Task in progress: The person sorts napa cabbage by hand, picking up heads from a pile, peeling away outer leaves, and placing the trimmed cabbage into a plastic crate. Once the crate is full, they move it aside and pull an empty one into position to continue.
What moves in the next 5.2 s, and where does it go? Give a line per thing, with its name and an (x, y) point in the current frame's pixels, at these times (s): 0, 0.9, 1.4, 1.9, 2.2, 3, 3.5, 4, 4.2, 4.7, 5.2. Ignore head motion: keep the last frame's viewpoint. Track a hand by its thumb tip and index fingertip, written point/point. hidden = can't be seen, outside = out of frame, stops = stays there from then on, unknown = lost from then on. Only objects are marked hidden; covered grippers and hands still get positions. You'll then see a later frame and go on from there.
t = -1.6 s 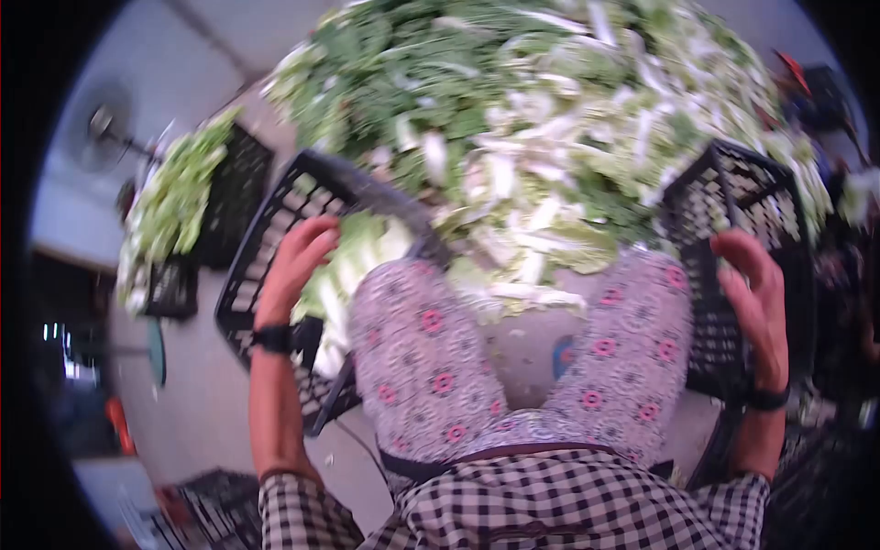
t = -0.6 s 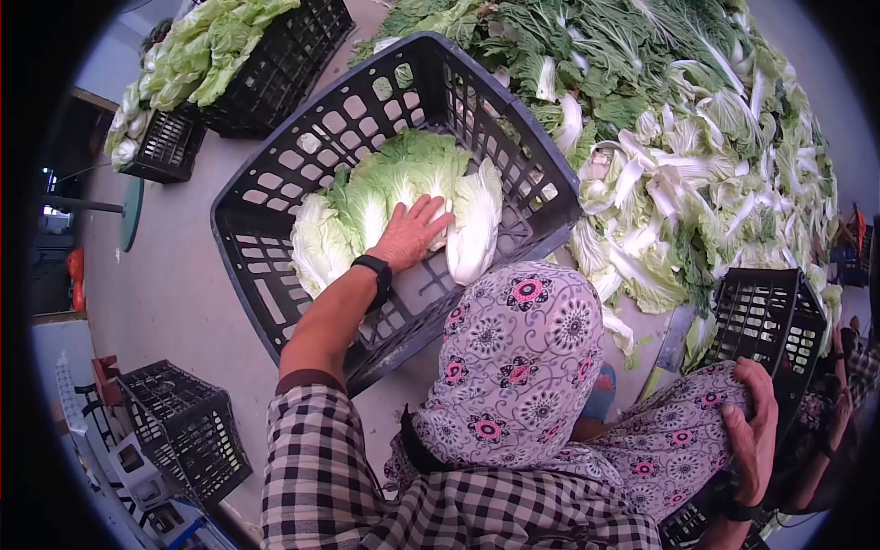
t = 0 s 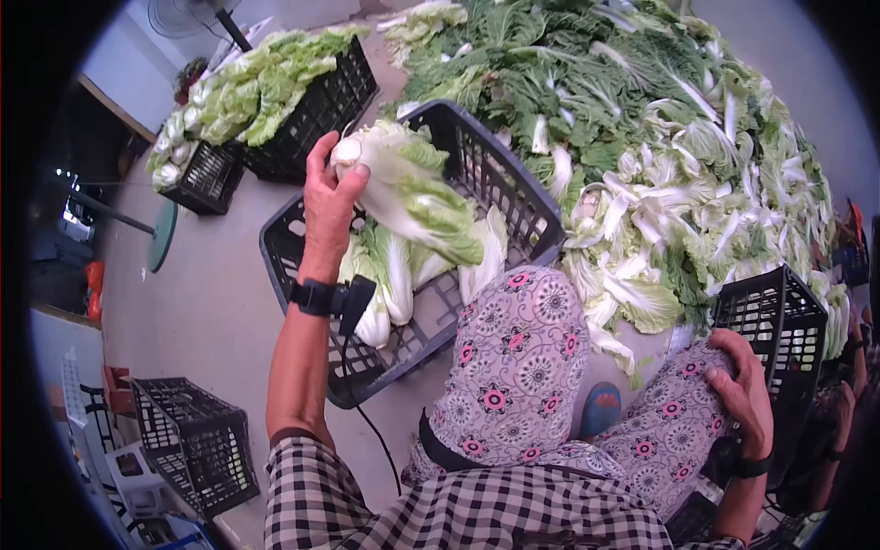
napa cabbage with green leaves: (408, 192) (663, 294) (796, 355) (814, 386) (784, 351) hidden hidden hidden hidden hidden hidden
slim white napa cabbage: (485, 258) (485, 258) (485, 258) (485, 258) (485, 258) (485, 258) (481, 254) (472, 236) (438, 176) (675, 317) (679, 360)
right hand: (713, 376)/(719, 346) (744, 485)/(760, 330) (819, 391)/(817, 362) (814, 395)/(823, 386) (790, 359)/(795, 356) (707, 377)/(711, 338) (694, 351)/(698, 327) (694, 362)/(702, 332) (697, 365)/(705, 328) (712, 402)/(779, 340) (719, 425)/(744, 369)

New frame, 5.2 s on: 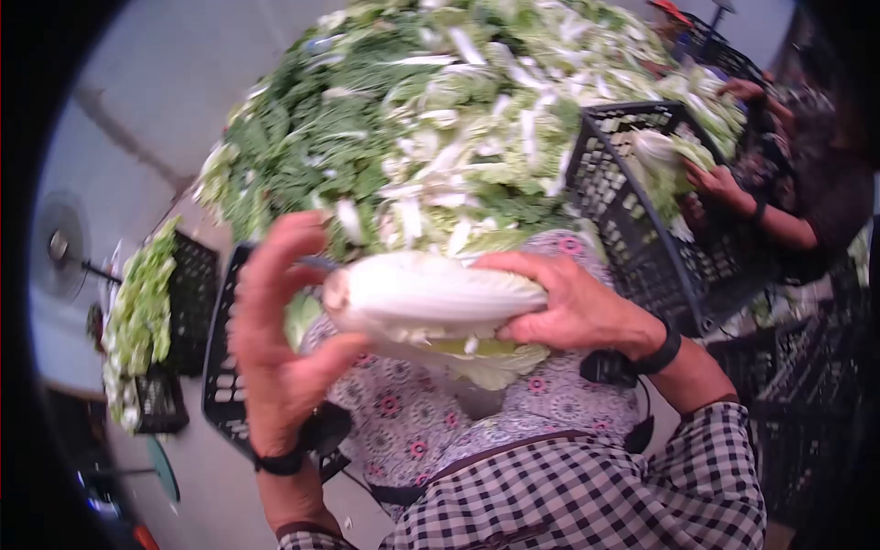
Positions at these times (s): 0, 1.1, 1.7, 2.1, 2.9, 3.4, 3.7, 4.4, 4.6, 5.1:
slim white napa cabbage: (437, 305) (656, 194) hidden hidden hidden hidden hidden hidden hidden hidden
large pale napa cabbage: (269, 404) (269, 404) (269, 404) (269, 404) (274, 408) (271, 410) (269, 411) (274, 398) (240, 362) (275, 243)
left hand: (376, 336)/(313, 229) (338, 314)/(335, 295) (268, 385)/(264, 378) (297, 413)/(289, 398) (320, 423)/(320, 422) (315, 419)/(315, 419) (308, 429)/(314, 420) (271, 401)/(262, 375) (225, 378)/(215, 347) (236, 292)/(229, 196)
right hand: (507, 333)/(475, 266) (697, 172)/(708, 154) (548, 282)/(538, 242) (480, 305)/(482, 261) (487, 287)/(496, 253) (493, 285)/(499, 253) (498, 286)/(501, 253) (502, 287)/(503, 255) (507, 289)/(504, 255) (458, 292)/(433, 148)

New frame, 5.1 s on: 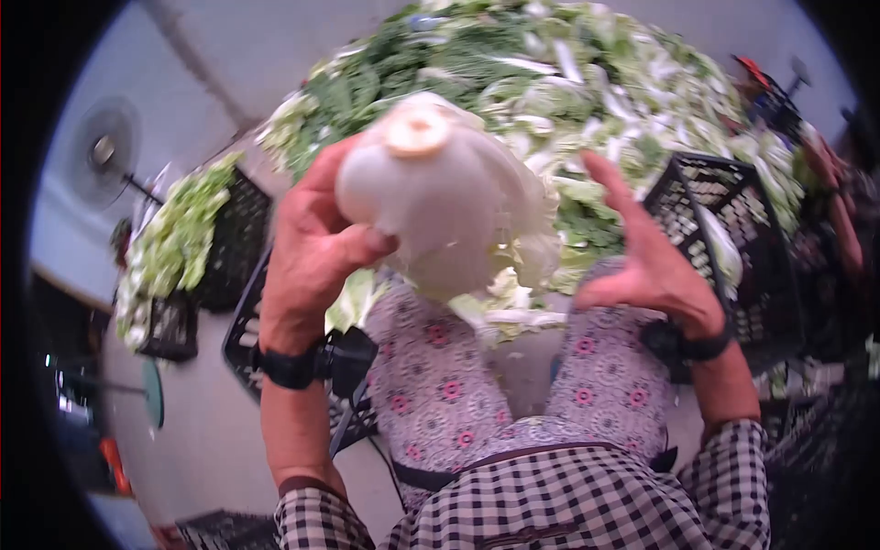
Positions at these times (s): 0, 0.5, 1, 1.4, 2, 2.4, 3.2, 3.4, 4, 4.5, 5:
large pale napa cabbage: (447, 199) (572, 225) (682, 202) (773, 235) (723, 244) hidden hidden hidden hidden hidden hidden
green-tipped napa cabbage: (329, 343) (329, 343) (329, 343) (329, 343) (329, 343) (329, 343) (329, 343) (322, 339) (266, 296) (461, 252) (494, 252)
left hand: (407, 237)/(388, 134) (595, 269)/(543, 195) (606, 273)/(581, 219) (513, 283)/(513, 258) (450, 286)/(448, 265) (336, 288)/(339, 274) (353, 358)/(320, 353) (349, 358)/(318, 355) (244, 308)/(277, 292) (388, 257)/(464, 254) (411, 253)/(466, 245)
right hand: (580, 295)/(588, 160) (635, 278)/(609, 216) (719, 246)/(713, 200) (783, 247)/(794, 224) (740, 239)/(743, 229) (698, 257)/(690, 228) (570, 306)/(580, 267) (569, 303)/(578, 267) (595, 313)/(590, 269) (571, 301)/(559, 249) (580, 265)/(586, 246)

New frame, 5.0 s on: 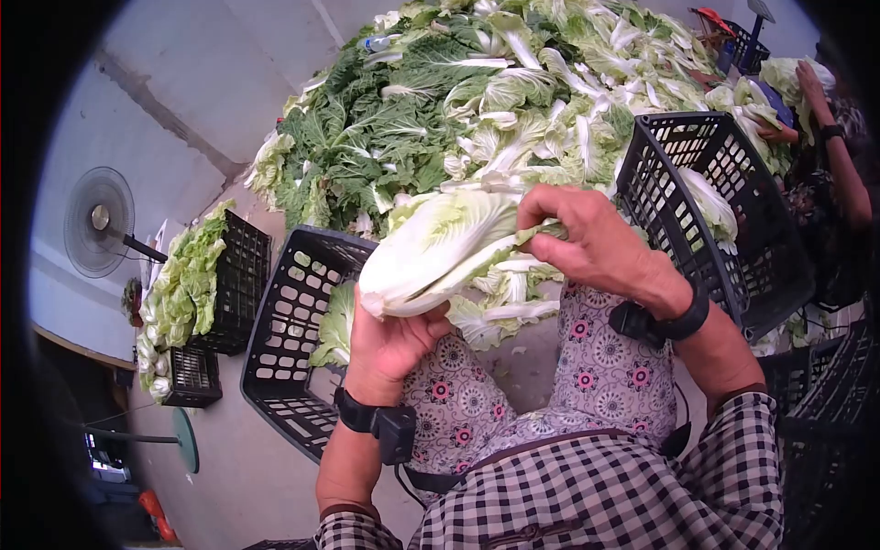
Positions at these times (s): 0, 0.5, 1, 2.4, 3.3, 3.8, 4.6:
green-tipped napa cabbage: (440, 250) (332, 245) (365, 242) (793, 176) (711, 204) hidden hidden
torn outer cabbage leaf: (495, 254) (601, 157) (615, 149) (598, 224) stops
left hand: (374, 265)/(424, 249) (290, 275)/(317, 250) (317, 268)/(353, 247) (391, 263)/(428, 250) (338, 273)/(364, 264) (312, 337)/(313, 334) (360, 358)/(344, 358)
right hand: (531, 246)/(533, 226) (613, 138)/(603, 137) (625, 118)/(604, 103) (806, 188)/(811, 176) (732, 194)/(728, 188) (584, 277)/(593, 243) (520, 304)/(539, 262)

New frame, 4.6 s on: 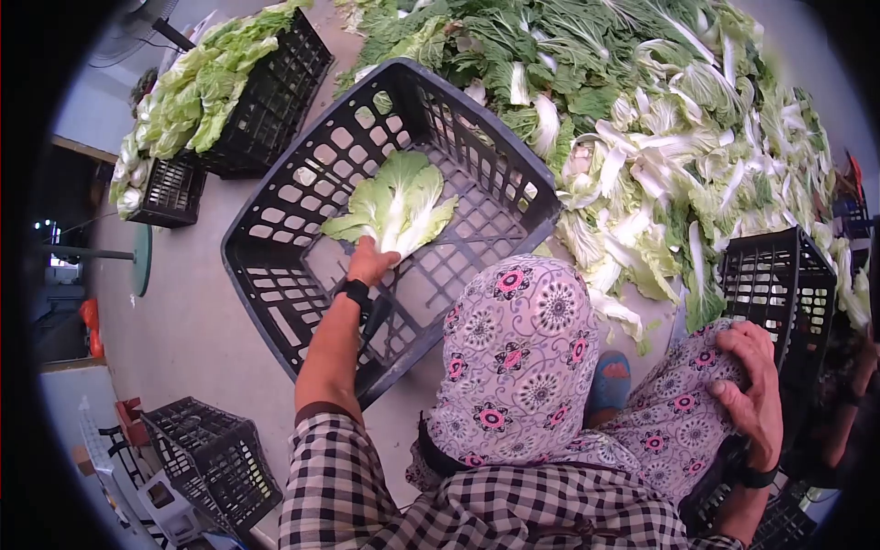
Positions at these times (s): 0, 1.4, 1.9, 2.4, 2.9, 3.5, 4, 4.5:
loose-leafed napa cabbage: (396, 206) (829, 369) (837, 339) hidden hidden hidden hidden hidden
dark grey plastic crate: (392, 231) (392, 231) (392, 231) (379, 232) (327, 248) (320, 287) (314, 281) (117, 382)
left hand: (395, 255)/(372, 245) (756, 441)/(778, 366) (435, 331)/(445, 295) (410, 361)/(403, 337) (293, 366)/(283, 357) (323, 386)/(353, 390) (300, 344)/(311, 331) (172, 484)/(174, 470)
right hand: (713, 393)/(729, 344) (831, 421)/(847, 378) (829, 357)/(847, 354) (811, 340)/(815, 315) (786, 348)/(786, 310) (777, 338)/(775, 300) (771, 336)/(766, 296) (766, 281)/(761, 248)

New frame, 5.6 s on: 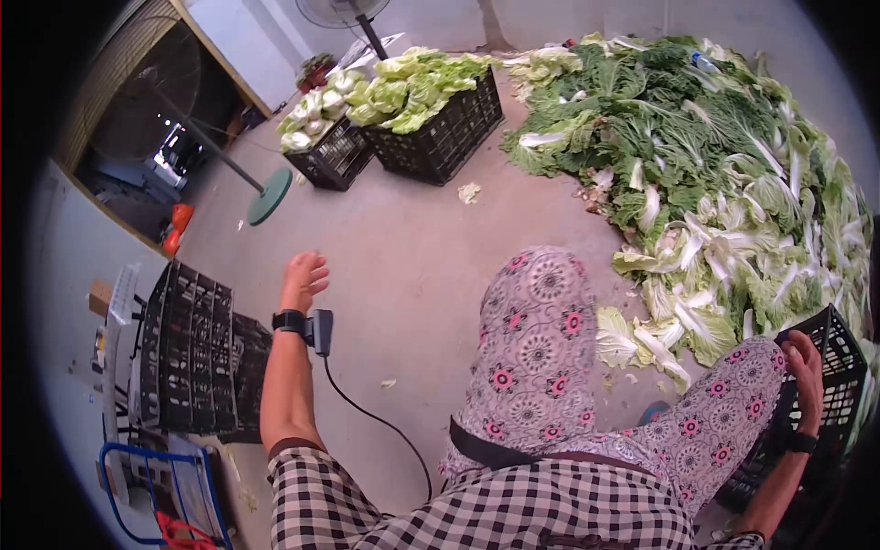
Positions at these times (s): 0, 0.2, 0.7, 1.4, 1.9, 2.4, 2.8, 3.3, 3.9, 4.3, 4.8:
black crate heaped with cabbage: (429, 115) (429, 115) (429, 115) (433, 116) (450, 119) (533, 179) (540, 195) (540, 195) (539, 202) (536, 210) (545, 206)
left hand: (316, 254)/(317, 253) (400, 212)/(400, 209) (433, 175)/(426, 170) (420, 135)/(416, 127) (481, 146)/(471, 142) (652, 207)/(642, 191) (560, 156)/(557, 161) (487, 209)/(481, 195) (496, 289)/(496, 277) (519, 322)/(520, 304) (474, 179)/(438, 158)
right hand: (793, 349)/(792, 334) (790, 361)/(790, 351) (763, 357)/(765, 357) (733, 368)/(736, 371) (724, 394)/(726, 396) (726, 432)/(725, 430) (732, 456)/(731, 452) (735, 467)/(736, 462) (749, 449)/(751, 443) stops

